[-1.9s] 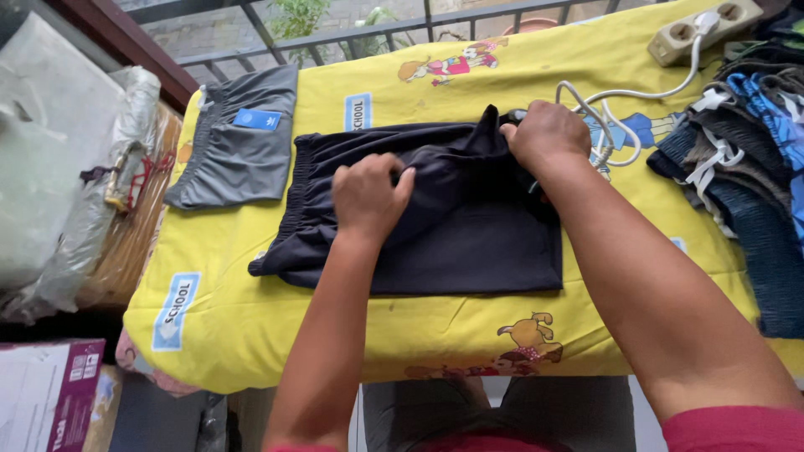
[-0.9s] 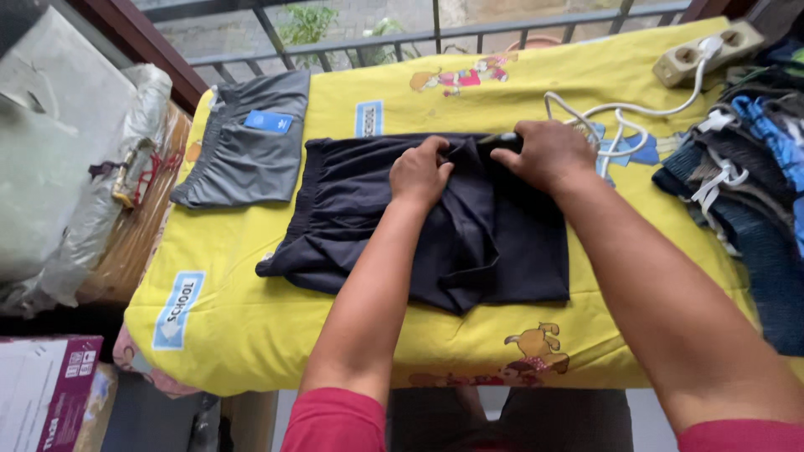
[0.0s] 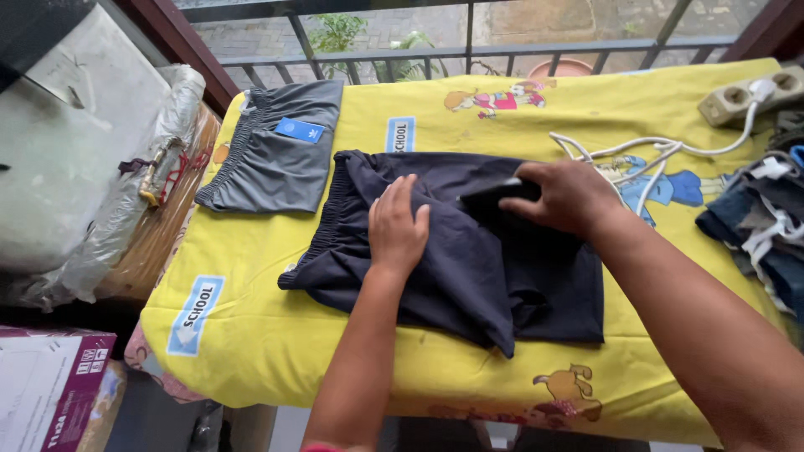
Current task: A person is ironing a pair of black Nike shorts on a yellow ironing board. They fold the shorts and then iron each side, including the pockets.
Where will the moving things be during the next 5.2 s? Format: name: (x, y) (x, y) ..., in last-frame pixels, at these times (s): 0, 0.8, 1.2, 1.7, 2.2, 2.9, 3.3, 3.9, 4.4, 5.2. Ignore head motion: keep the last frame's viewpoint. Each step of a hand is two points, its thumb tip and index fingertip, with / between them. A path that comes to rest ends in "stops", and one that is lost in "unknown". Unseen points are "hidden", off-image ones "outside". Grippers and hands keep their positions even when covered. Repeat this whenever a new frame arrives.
black Nike shorts: (452, 251) (444, 251) (440, 243) (439, 246) (450, 242) (449, 242) (449, 241) (449, 240) (444, 239) (450, 233)
black clothes iron: (521, 207) (408, 172) (389, 162) (406, 170) (540, 173) (582, 196) (666, 162) (655, 148) (661, 158) (661, 158)
left hand: (428, 209)/(414, 176) (398, 216)/(364, 182) (395, 214)/(358, 183) (390, 211)/(355, 179) (396, 211)/(363, 178) (393, 209)/(367, 178) (392, 208)/(370, 178) (375, 201)/(361, 182) (356, 202)/(340, 182) (506, 287)/(488, 257)
right hand: (506, 204)/(518, 182) (389, 172)/(410, 155) (365, 156)/(387, 142) (387, 158)/(409, 145) (517, 156)/(546, 146) (560, 168)/(598, 167) (662, 115)/(696, 130) (654, 171)/(706, 151) (504, 231)/(505, 223) (570, 196)/(576, 187)

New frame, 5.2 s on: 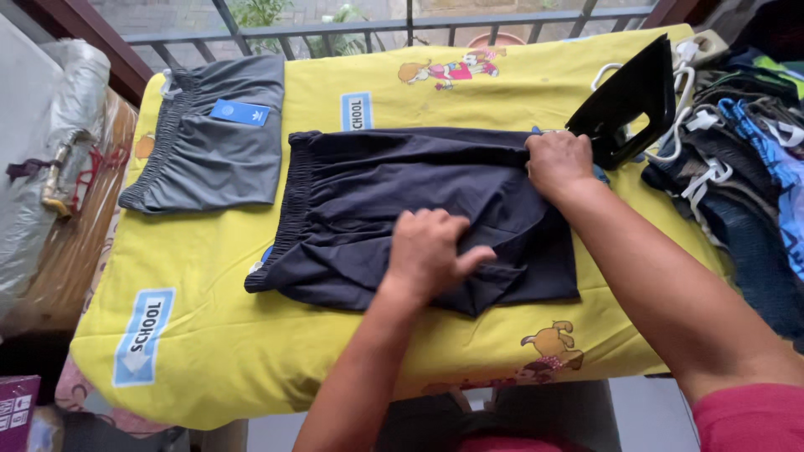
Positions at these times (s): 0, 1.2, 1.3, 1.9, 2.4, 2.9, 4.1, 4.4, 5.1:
black Nike shorts: (421, 207) (468, 221) (495, 237) (423, 245) (401, 240) (394, 234) (478, 201) (472, 202) (483, 193)
left hand: (489, 253)/(466, 226) (601, 288)/(612, 271) (631, 304)/(642, 284) (377, 280)/(376, 263) (321, 282)/(315, 267) (402, 285)/(348, 237) (478, 218)/(450, 174) (465, 220)/(418, 175) (494, 251)/(452, 186)
right hand: (529, 161)/(533, 152) (568, 130)/(569, 122) (582, 124)/(583, 110) (443, 128)/(441, 117) (379, 133)/(382, 122) (356, 178)/(351, 150) (490, 180)/(496, 144) (481, 182)/(489, 147) (630, 88)/(653, 96)

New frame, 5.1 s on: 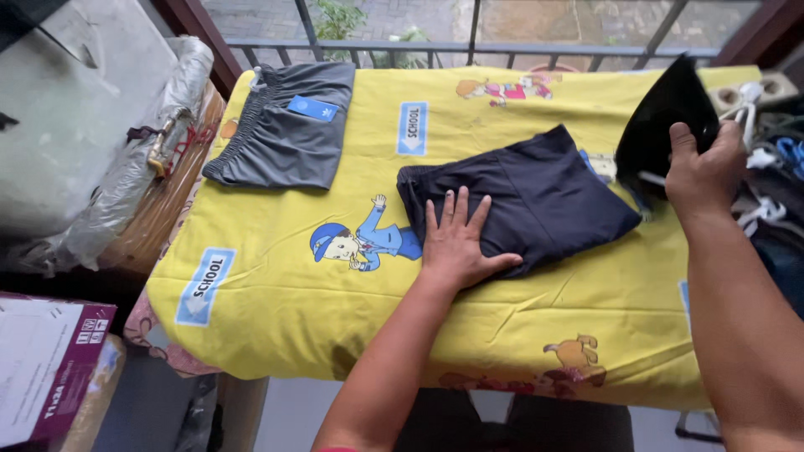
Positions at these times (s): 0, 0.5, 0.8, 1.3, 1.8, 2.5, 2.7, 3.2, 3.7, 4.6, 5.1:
black clothes iron: (663, 132) (557, 188) (561, 179) (594, 195) (574, 187) (567, 156) (575, 163) (612, 212) (547, 210) (498, 201) (485, 220)
left hand: (519, 260)/(487, 196) (519, 266)/(485, 201) (518, 264)/(485, 201) (518, 267)/(484, 202) (558, 237)/(523, 182) (555, 245)/(517, 187) (555, 240)/(518, 183) (510, 225)/(474, 180) (480, 221)/(443, 182) (447, 208)/(432, 180) (425, 203)/(420, 177)
right hand: (676, 125)/(699, 134) (536, 165)/(565, 164) (539, 147)/(572, 148) (574, 159)/(610, 161) (569, 164)/(597, 159) (553, 123)/(588, 124) (555, 125)/(592, 131) (596, 172)/(627, 182) (533, 176)/(564, 178) (475, 166)/(512, 174) (470, 181)/(503, 183)

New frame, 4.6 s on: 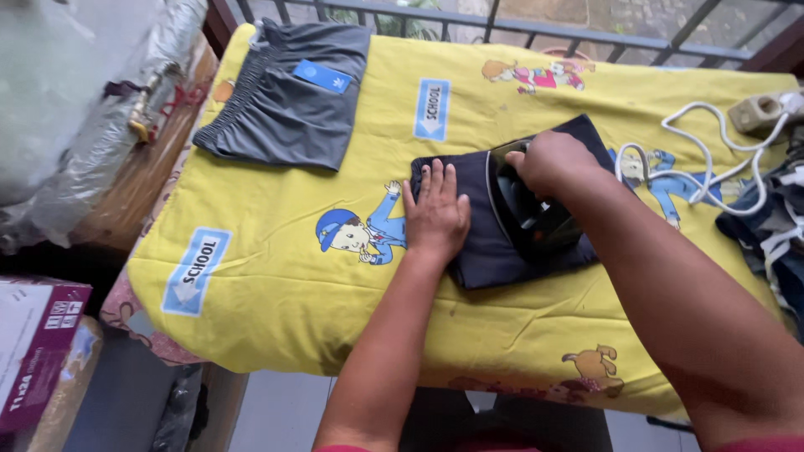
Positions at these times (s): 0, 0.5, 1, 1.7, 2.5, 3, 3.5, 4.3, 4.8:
black Nike shorts: (509, 207) (509, 207) (509, 207) (509, 207) (509, 207) (509, 207) (509, 207) (529, 196) (547, 151)
black clothes iron: (530, 201) (515, 221) (482, 219) (462, 237) (638, 263) (608, 193) (652, 159) (704, 155) (704, 155)
left hand: (466, 200)/(451, 168) (443, 193)/(438, 163) (433, 191)/(435, 158) (414, 175)/(420, 149) (543, 252)/(518, 198) (542, 257)/(513, 204) (522, 238)/(487, 190) (430, 144)/(426, 130) (438, 173)/(450, 164)
right hand: (502, 158)/(539, 170) (498, 175)/(531, 179) (467, 179)/(499, 180) (451, 200)/(480, 199) (610, 215)/(640, 217) (563, 165)/(585, 158) (623, 123)/(654, 125) (576, 125)/(583, 116) (619, 184)/(612, 173)

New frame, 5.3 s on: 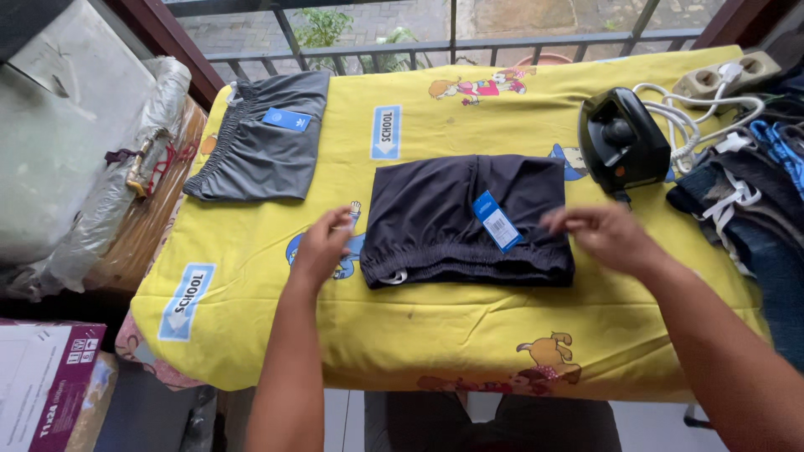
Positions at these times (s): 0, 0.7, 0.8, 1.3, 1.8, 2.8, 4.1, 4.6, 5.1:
black clothes iron: (624, 141) (624, 141) (624, 141) (624, 141) (624, 141) (526, 182) (534, 195) (545, 216) (529, 244)
left hand: (354, 235)/(360, 218) (402, 169)/(379, 139) (444, 192)/(427, 155) (485, 239)/(447, 176) (487, 238)/(479, 184) (503, 257)/(465, 200) (498, 251)/(464, 196) (482, 235)/(461, 190) (450, 251)/(410, 206)
right hand: (579, 233)/(552, 230) (510, 164)/(535, 153) (485, 193)/(505, 196) (486, 138)/(491, 97) (534, 119)/(546, 93) (519, 152)/(526, 127) (528, 161)/(530, 135) (539, 177)/(547, 156) (525, 235)/(516, 189)

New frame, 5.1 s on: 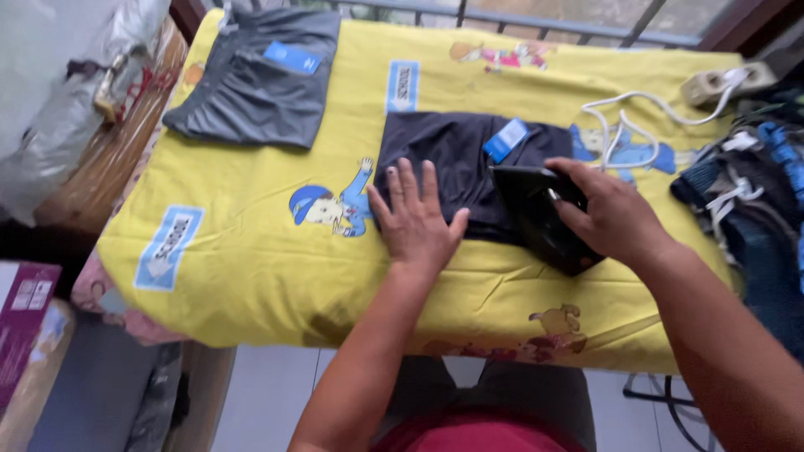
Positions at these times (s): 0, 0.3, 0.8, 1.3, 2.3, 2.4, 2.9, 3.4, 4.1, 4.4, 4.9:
black clothes iron: (553, 216) (496, 205) (456, 194) (417, 196) (432, 168) (453, 190) (583, 210) (571, 114) (567, 125) (551, 119) (554, 123)
left hand: (465, 218)/(430, 166) (454, 229)/(401, 178) (408, 210)/(351, 173) (362, 205)/(324, 180) (409, 218)/(389, 172) (409, 217)/(389, 171) (408, 217)/(393, 171) (402, 223)/(394, 176) (497, 157)/(508, 119) (492, 186)/(509, 162) (471, 185)/(481, 160)
right hand: (553, 206)/(547, 159) (482, 191)/(471, 153) (443, 182)/(434, 146) (406, 184)/(393, 154) (422, 140)/(425, 127) (443, 172)/(441, 146) (583, 186)/(595, 159) (562, 102)/(565, 72) (560, 115)/(567, 92) (541, 117)/(545, 88) (542, 109)/(558, 101)

